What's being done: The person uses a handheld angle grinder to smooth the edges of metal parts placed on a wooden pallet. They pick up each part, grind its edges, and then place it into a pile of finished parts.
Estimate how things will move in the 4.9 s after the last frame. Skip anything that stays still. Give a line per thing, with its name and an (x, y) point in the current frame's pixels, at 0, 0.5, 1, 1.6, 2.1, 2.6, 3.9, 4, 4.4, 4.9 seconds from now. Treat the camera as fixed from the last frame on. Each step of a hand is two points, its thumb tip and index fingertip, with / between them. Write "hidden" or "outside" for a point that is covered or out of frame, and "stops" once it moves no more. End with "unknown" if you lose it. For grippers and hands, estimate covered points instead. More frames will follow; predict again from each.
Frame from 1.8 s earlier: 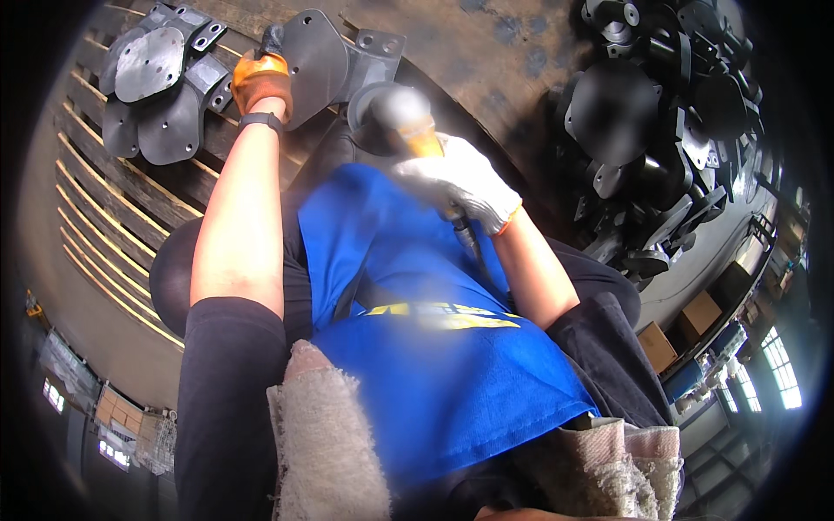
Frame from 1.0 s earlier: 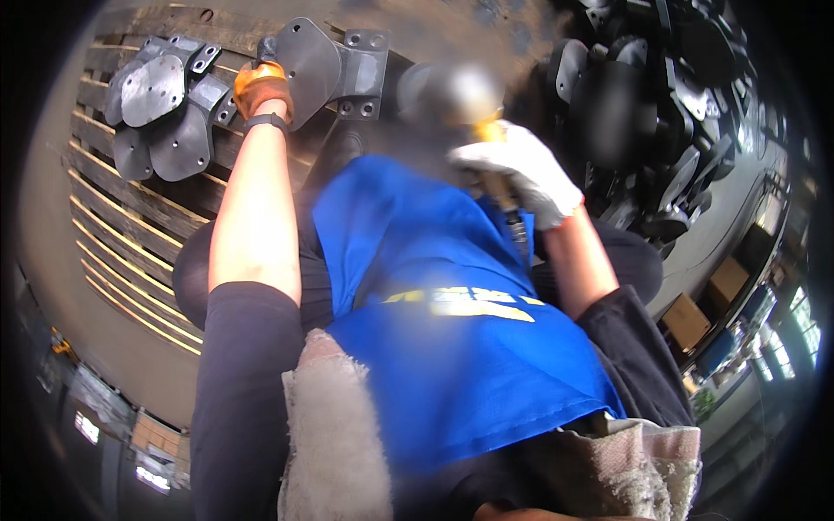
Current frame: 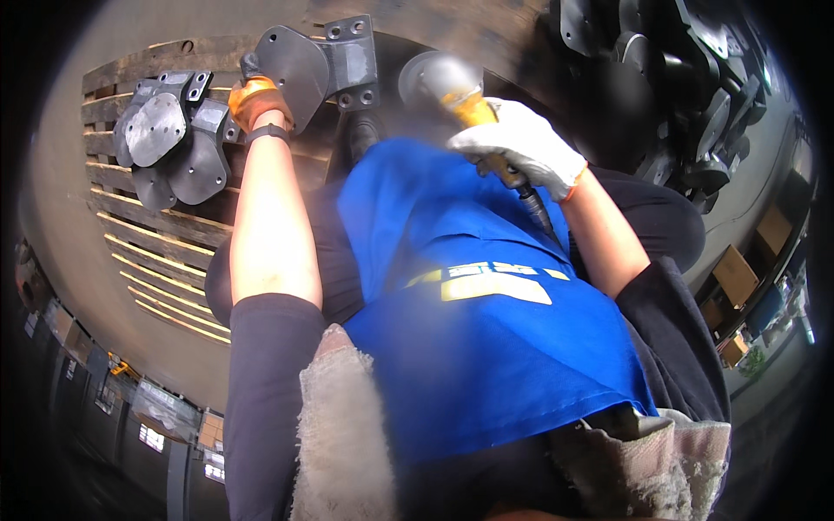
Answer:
yellow pneumatic angle grinder: (469, 112) (425, 89) (420, 84) (419, 78) (422, 63) (418, 71) (426, 83) (423, 82) (412, 111) (419, 105)
dark metal bracket with oval plate: (306, 73) (318, 78) (321, 74) stops
right hand: (456, 146)/(467, 135) (411, 124)/(427, 109) (412, 118)/(424, 102) (403, 110)/(413, 99) (406, 95)/(418, 89) (402, 105)/(412, 95) (414, 117)/(423, 111) (414, 118)/(425, 109) (405, 148)/(415, 133) (411, 142)/(420, 127)

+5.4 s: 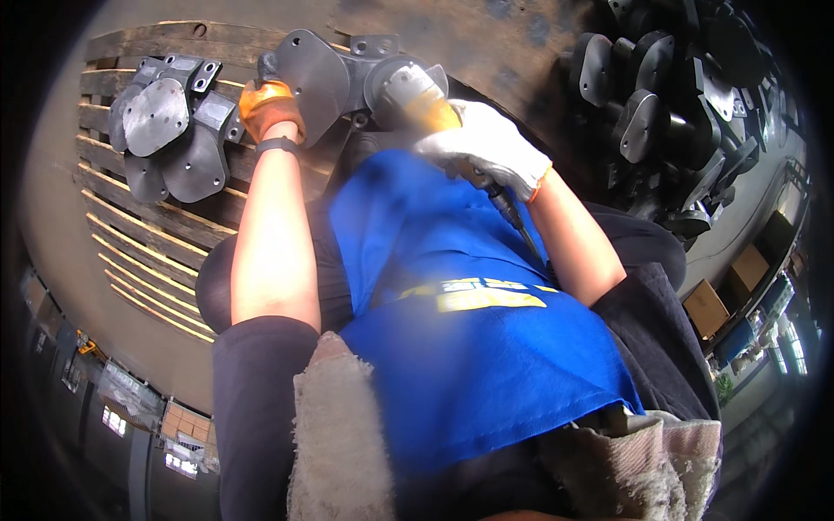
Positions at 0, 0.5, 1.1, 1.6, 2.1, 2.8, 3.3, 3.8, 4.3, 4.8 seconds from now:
yellow pneumatic angle grinder: (433, 115) (631, 152) (656, 189) (660, 182) (673, 173) (675, 174) (611, 184) (621, 187) (629, 189) (624, 182)
dark metal bracket with oval plate: (328, 82) (329, 69) (347, 76) (366, 72) (355, 91) (142, 134) (120, 170) (130, 164) stops
left hand: (270, 83)/(263, 82) (271, 59)/(265, 83) (286, 33)/(281, 57) (348, 42)/(325, 32) (335, 69)/(305, 51) (126, 169)/(139, 166) (126, 172)/(142, 155) (511, 234)/(517, 207) (585, 253)/(591, 237) (548, 231)/(566, 222)
right hand: (425, 154)/(435, 141) (610, 175)/(592, 148) (643, 201)/(618, 177) (644, 193)/(627, 166) (657, 191)/(634, 156) (661, 185)/(644, 159) (581, 206)/(574, 183) (574, 218)/(574, 201) (600, 213)/(592, 186) (589, 207)/(581, 187)

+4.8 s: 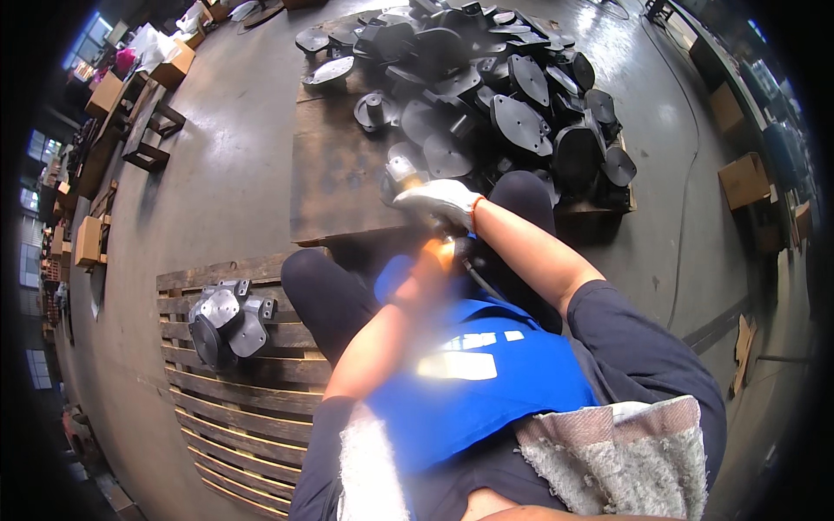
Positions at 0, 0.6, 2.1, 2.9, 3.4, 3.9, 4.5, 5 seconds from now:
yellow pneumatic angle grinder: (410, 182) (427, 171) (595, 135) (582, 122) (570, 124) (527, 116) (446, 145) (405, 201)
dark metal bracket with oval plate: (521, 126) (521, 126) (520, 125) (515, 119) (412, 124) (356, 196) (323, 221) (326, 212)
left hand: (468, 260)/(472, 245) (470, 255)/(476, 240) (507, 150)/(508, 150) (506, 134)/(500, 127) (380, 123)/(362, 129) (340, 190)/(334, 201) (298, 227)/(292, 233) (306, 212)/(299, 225)
right hand: (402, 209)/(408, 209) (423, 171)/(420, 181) (594, 137)/(583, 132) (582, 129)/(570, 124) (577, 127)/(562, 117) (535, 111)/(510, 110) (439, 155)/(426, 159) (400, 215)/(406, 219)

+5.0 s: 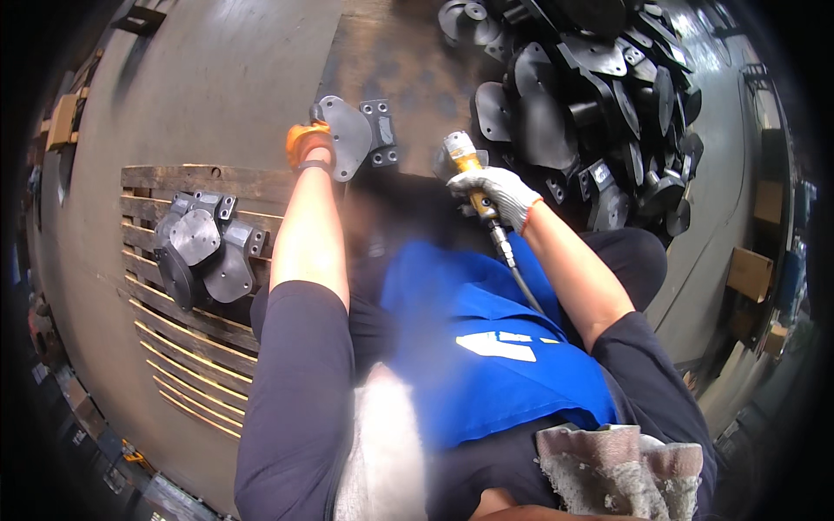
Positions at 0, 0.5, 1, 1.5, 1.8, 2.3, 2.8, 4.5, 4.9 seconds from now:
yellow pneumatic angle grinder: (469, 167) (471, 157) (472, 159) (453, 146) (432, 150) (381, 111) (351, 101) (349, 97) (357, 92)
left hand: (319, 121)/(305, 134) (319, 120)/(302, 125) (304, 121)/(293, 126) (304, 114)/(298, 125) (293, 112)/(294, 130) (297, 119)/(298, 130) (296, 116)/(297, 124) (298, 120)/(299, 124) (302, 121)/(297, 123)
right hand: (459, 184)/(461, 188) (458, 186)/(462, 175) (459, 192)/(465, 184) (442, 165)/(446, 165) (420, 175)/(427, 173) (367, 133)/(387, 137) (343, 129)/(366, 121) (342, 118)/(369, 115) (351, 112)/(379, 107)

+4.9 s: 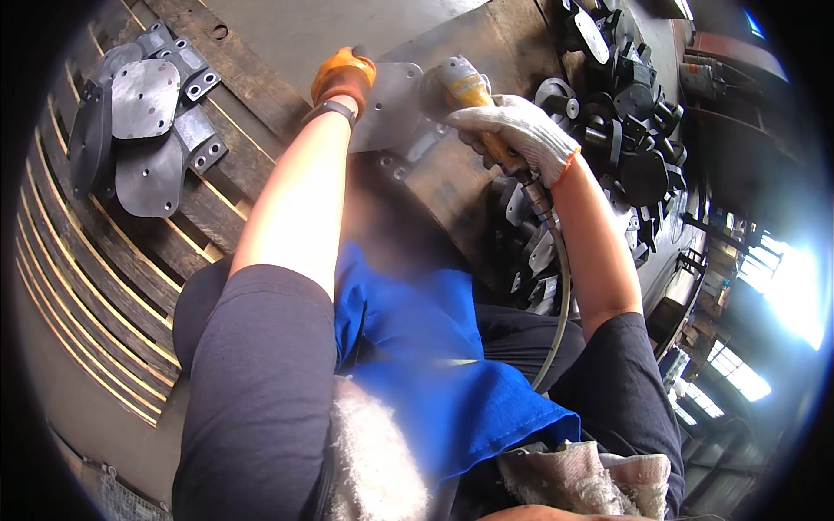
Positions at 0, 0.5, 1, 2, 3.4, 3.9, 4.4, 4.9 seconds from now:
yellow pneumatic angle grinder: (476, 104) (463, 93) (461, 100) (457, 121) (478, 168) (436, 218) (431, 210) (431, 218)
dark metal bracket with oval plate: (392, 111) (391, 112) (391, 113) (387, 111) (375, 110) (351, 104) (349, 105) (341, 103)
left hand: (359, 56)/(346, 52) (358, 56)/(345, 50) (361, 57)/(347, 52) (356, 50)/(347, 56) (346, 48)/(336, 61) (327, 63)/(316, 56) (332, 57)/(319, 58) (317, 67)/(307, 62)
right hand: (457, 118)/(473, 133) (441, 99)/(459, 114) (442, 107)/(454, 117) (441, 111)/(449, 142) (461, 163)/(452, 177) (419, 240)/(418, 237) (412, 232)/(414, 225) (422, 235)/(415, 230)

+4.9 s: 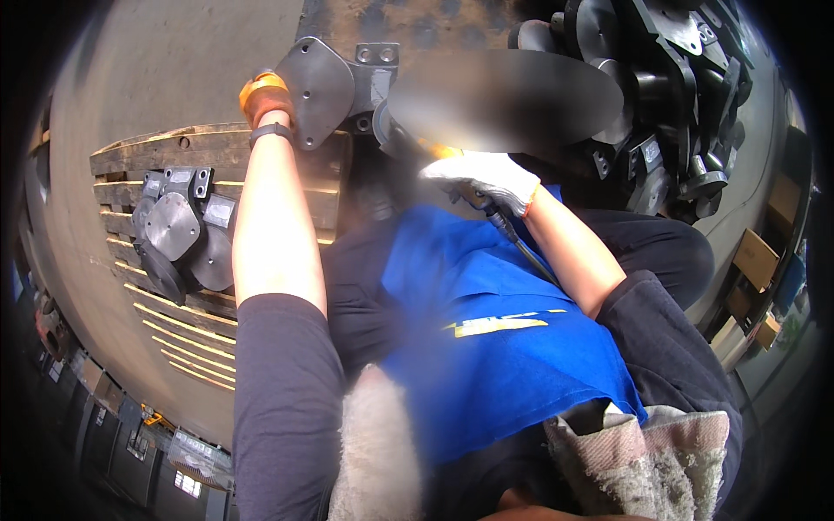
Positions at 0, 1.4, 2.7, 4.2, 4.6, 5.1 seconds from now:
yellow pneumatic angle grinder: (437, 150) (436, 114) (429, 119) (455, 134) (446, 122) (434, 126)
left hand: (279, 88)/(271, 90) (275, 76)/(271, 83) (281, 75)/(272, 80) (273, 67)/(271, 77) (269, 73)/(264, 80) (265, 73)/(265, 83)
right hand: (428, 176)/(434, 168) (419, 138)/(433, 138) (410, 148)/(422, 140) (445, 172)/(457, 153) (428, 157)/(444, 135) (422, 160)/(440, 143)

